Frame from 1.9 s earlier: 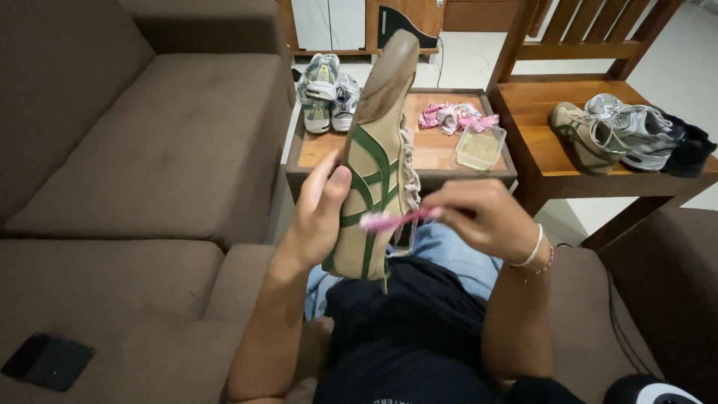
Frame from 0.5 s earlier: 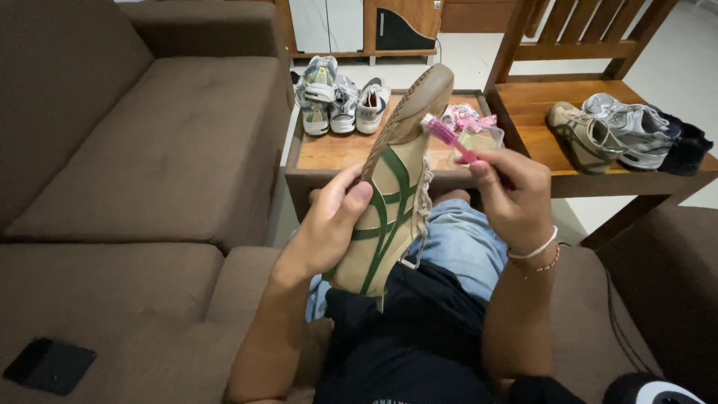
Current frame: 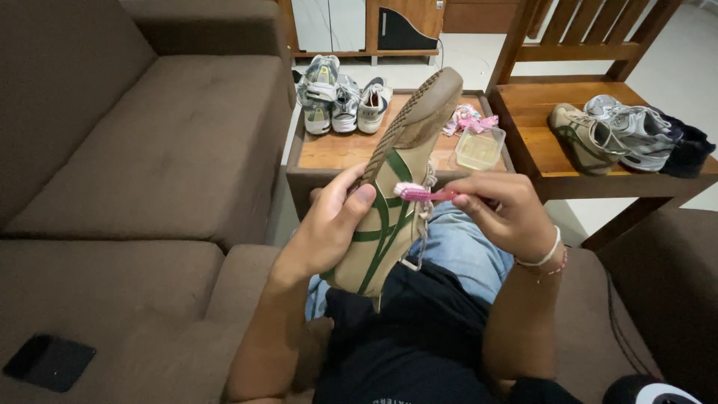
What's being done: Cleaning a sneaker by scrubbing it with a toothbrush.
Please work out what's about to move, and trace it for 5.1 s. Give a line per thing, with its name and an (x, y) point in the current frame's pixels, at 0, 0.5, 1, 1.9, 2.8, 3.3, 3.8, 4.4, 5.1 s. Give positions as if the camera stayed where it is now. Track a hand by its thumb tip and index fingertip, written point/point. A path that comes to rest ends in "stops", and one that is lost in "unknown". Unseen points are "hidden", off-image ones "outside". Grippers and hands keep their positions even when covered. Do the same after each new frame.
beige sneaker with green stripes: (393, 185) (390, 181) (380, 167) (336, 145) (390, 182) (393, 184) (391, 184) (393, 179) (385, 169)
pink toothbrush: (444, 196) (448, 172) (419, 218) (412, 225) (434, 203) (460, 158) (432, 212) (455, 171) (429, 201)
left hand: (372, 183)/(375, 156) (367, 179)/(380, 153) (350, 171)/(371, 142) (311, 154)/(328, 119) (367, 167)/(377, 147) (371, 174)/(385, 156) (374, 173)/(389, 151) (372, 176)/(390, 156) (360, 171)/(378, 144)
right hand: (447, 191)/(440, 192) (457, 175)/(448, 172) (432, 209)/(416, 211) (430, 217)/(416, 222) (447, 201)/(437, 202) (467, 166)/(460, 161) (440, 208)/(430, 209) (464, 173)/(451, 174) (443, 201)/(431, 200)

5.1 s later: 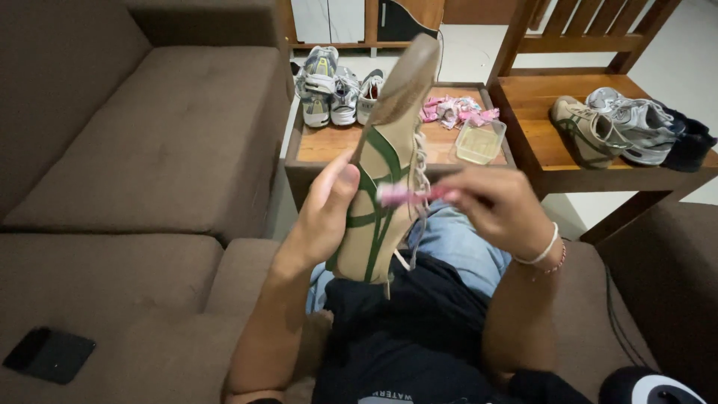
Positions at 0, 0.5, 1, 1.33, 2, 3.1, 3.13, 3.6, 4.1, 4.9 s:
beige sneaker with green stripes: (386, 163) (361, 143) (352, 142) (367, 153) (394, 173) (397, 180) (398, 179) (440, 186) (476, 146) (331, 144)
pink toothbrush: (430, 195) (417, 223) (428, 192) (422, 208) (451, 178) (447, 169) (467, 142) (534, 75) (631, 108) (518, 114)
left hand: (359, 166)/(379, 138) (332, 161)/(362, 132) (338, 159)/(354, 126) (334, 163)/(359, 135) (364, 168)/(380, 144) (374, 178)/(373, 150) (381, 179)/(379, 149) (434, 168)/(442, 160) (379, 202)/(381, 215) (288, 130)/(293, 114)
right hand: (445, 195)/(433, 194) (428, 215)/(416, 218) (443, 191)/(431, 192) (437, 201)/(424, 203) (458, 181)/(449, 182) (457, 173)/(449, 182) (473, 163)/(461, 166) (504, 144)/(500, 90) (565, 133)/(547, 101) (516, 135)/(492, 98)

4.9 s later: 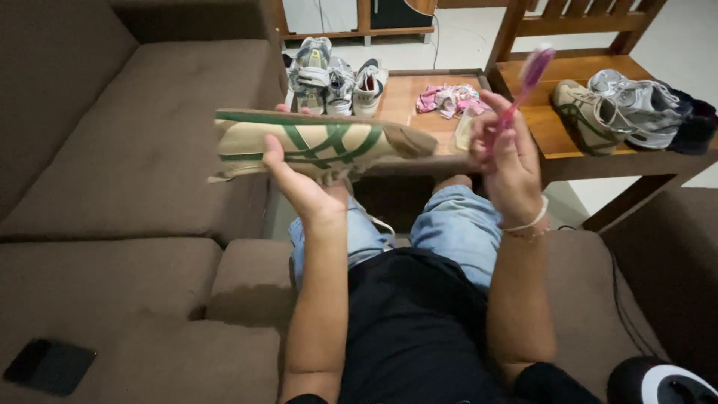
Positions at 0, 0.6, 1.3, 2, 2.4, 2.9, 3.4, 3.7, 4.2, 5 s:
beige sneaker with green stripes: (320, 144) (306, 144) (301, 151) (316, 155) (319, 154) (315, 150) (320, 161) (325, 161) (343, 170) (374, 212)
pink toothbrush: (513, 107) (340, 167) (426, 144) (376, 180) (384, 178) (411, 158) (391, 175) (363, 190) (421, 170) (424, 189)
left hand: (274, 131)/(279, 113) (244, 154)/(264, 118) (231, 163)/(256, 121) (268, 165)/(275, 125) (256, 163)/(275, 124) (245, 165)/(268, 131) (267, 171)/(276, 127) (269, 168)/(277, 132) (330, 124)/(329, 104) (345, 149)/(368, 133)
right hand: (511, 129)/(486, 89) (370, 187)/(348, 168) (420, 168)/(416, 140) (385, 197)/(368, 171) (396, 196)/(384, 174) (416, 185)/(412, 155) (403, 195)/(391, 168) (389, 209)/(372, 187) (441, 190)/(426, 161) (464, 193)/(426, 182)

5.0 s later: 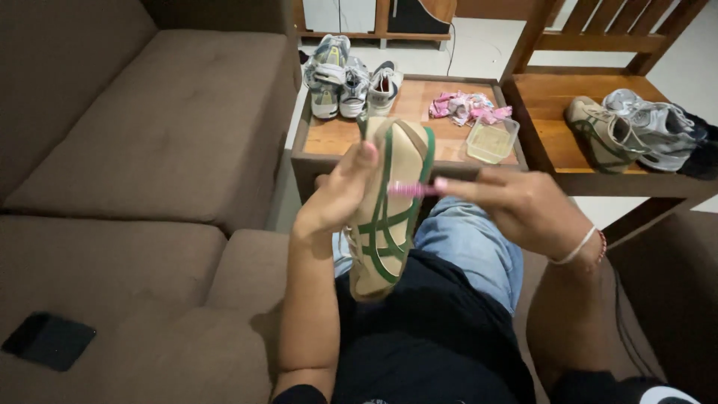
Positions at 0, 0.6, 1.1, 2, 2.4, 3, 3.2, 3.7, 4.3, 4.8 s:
beige sneaker with green stripes: (388, 208) (394, 203) (388, 199) (358, 162) (356, 160) (339, 159) (338, 158) (355, 167) (394, 207) (401, 212)
pink toothbrush: (438, 190) (436, 192) (427, 230) (429, 221) (435, 217) (447, 232) (451, 221) (447, 225) (449, 201) (440, 202)
left hand: (367, 142)/(386, 130) (389, 169)/(396, 161) (382, 165)/(389, 156) (379, 156)/(386, 149) (383, 159)/(389, 151) (373, 156)/(380, 149) (373, 157)/(380, 149) (376, 157)/(381, 150) (387, 164)/(390, 156) (398, 160)/(405, 149)
right hand: (477, 196)/(442, 182) (476, 196)/(439, 191) (466, 228)/(425, 227) (468, 221)/(433, 216) (474, 221)/(439, 214) (486, 231)/(450, 229) (487, 225)/(455, 218) (484, 224)/(451, 219) (478, 201)/(446, 193) (477, 201)/(443, 196)

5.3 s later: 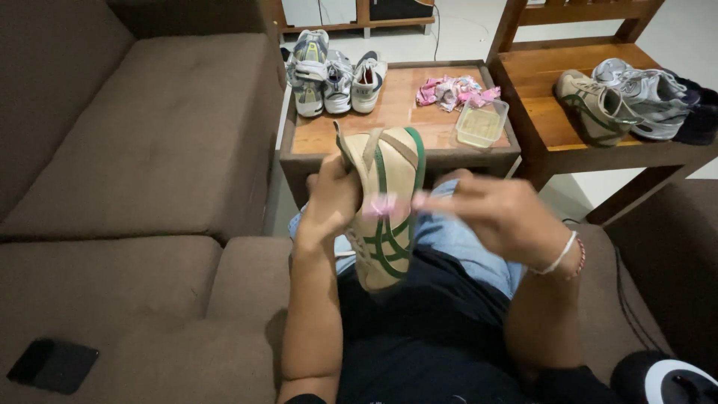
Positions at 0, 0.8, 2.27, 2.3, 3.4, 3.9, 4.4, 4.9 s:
beige sneaker with green stripes: (385, 208) (387, 205) (377, 193) (377, 194) (354, 166) (376, 155) (385, 171) (376, 169)
pink toothbrush: (417, 204) (434, 172) (406, 227) (407, 222) (430, 168) (446, 150) (430, 177) (435, 193)
left hand: (376, 151)/(390, 141) (374, 155)/(382, 145) (356, 147)/(369, 144) (355, 147)/(368, 143) (340, 116)/(343, 100) (338, 125)/(398, 115) (368, 117)/(388, 127) (360, 106)/(360, 146)
right hand: (455, 202)/(419, 205) (468, 183)/(438, 173) (445, 209)/(409, 208) (445, 215)/(408, 216) (414, 242)/(428, 157) (429, 197)/(436, 152) (450, 186)/(426, 171) (464, 198)/(436, 188)

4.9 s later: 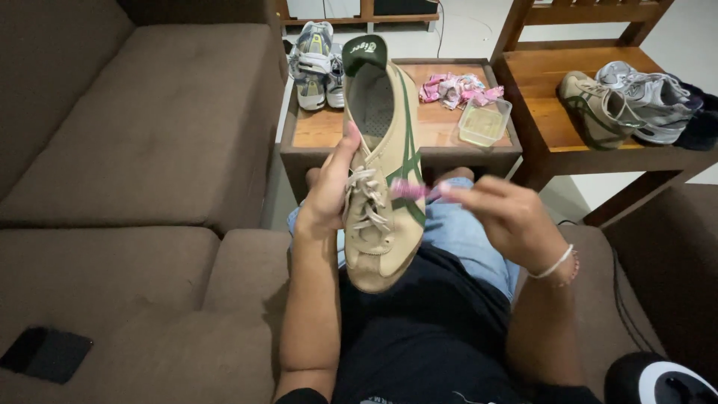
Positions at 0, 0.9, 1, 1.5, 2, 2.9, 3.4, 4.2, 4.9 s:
beige sneaker with green stripes: (381, 168) (353, 157) (351, 153) (343, 152) (336, 143) (343, 150) (378, 175) (382, 186) (391, 188)
pink toothbrush: (440, 193) (427, 236) (438, 200) (422, 245) (424, 217) (437, 212) (447, 179) (444, 184) (446, 197)
left hand: (368, 103)/(365, 144) (321, 114)/(346, 99) (320, 112)/(346, 98) (314, 115)/(346, 100) (302, 97)/(305, 78) (305, 109)/(326, 92) (336, 130)/(373, 123) (367, 141)/(394, 120) (388, 155)/(403, 139)
right hand: (469, 199)/(441, 188) (459, 230)/(427, 229) (465, 205)/(437, 194) (454, 232)/(420, 237) (457, 222)/(425, 217) (458, 210)/(430, 206) (474, 184)/(449, 177) (463, 181)/(439, 179) (461, 191)/(437, 184)

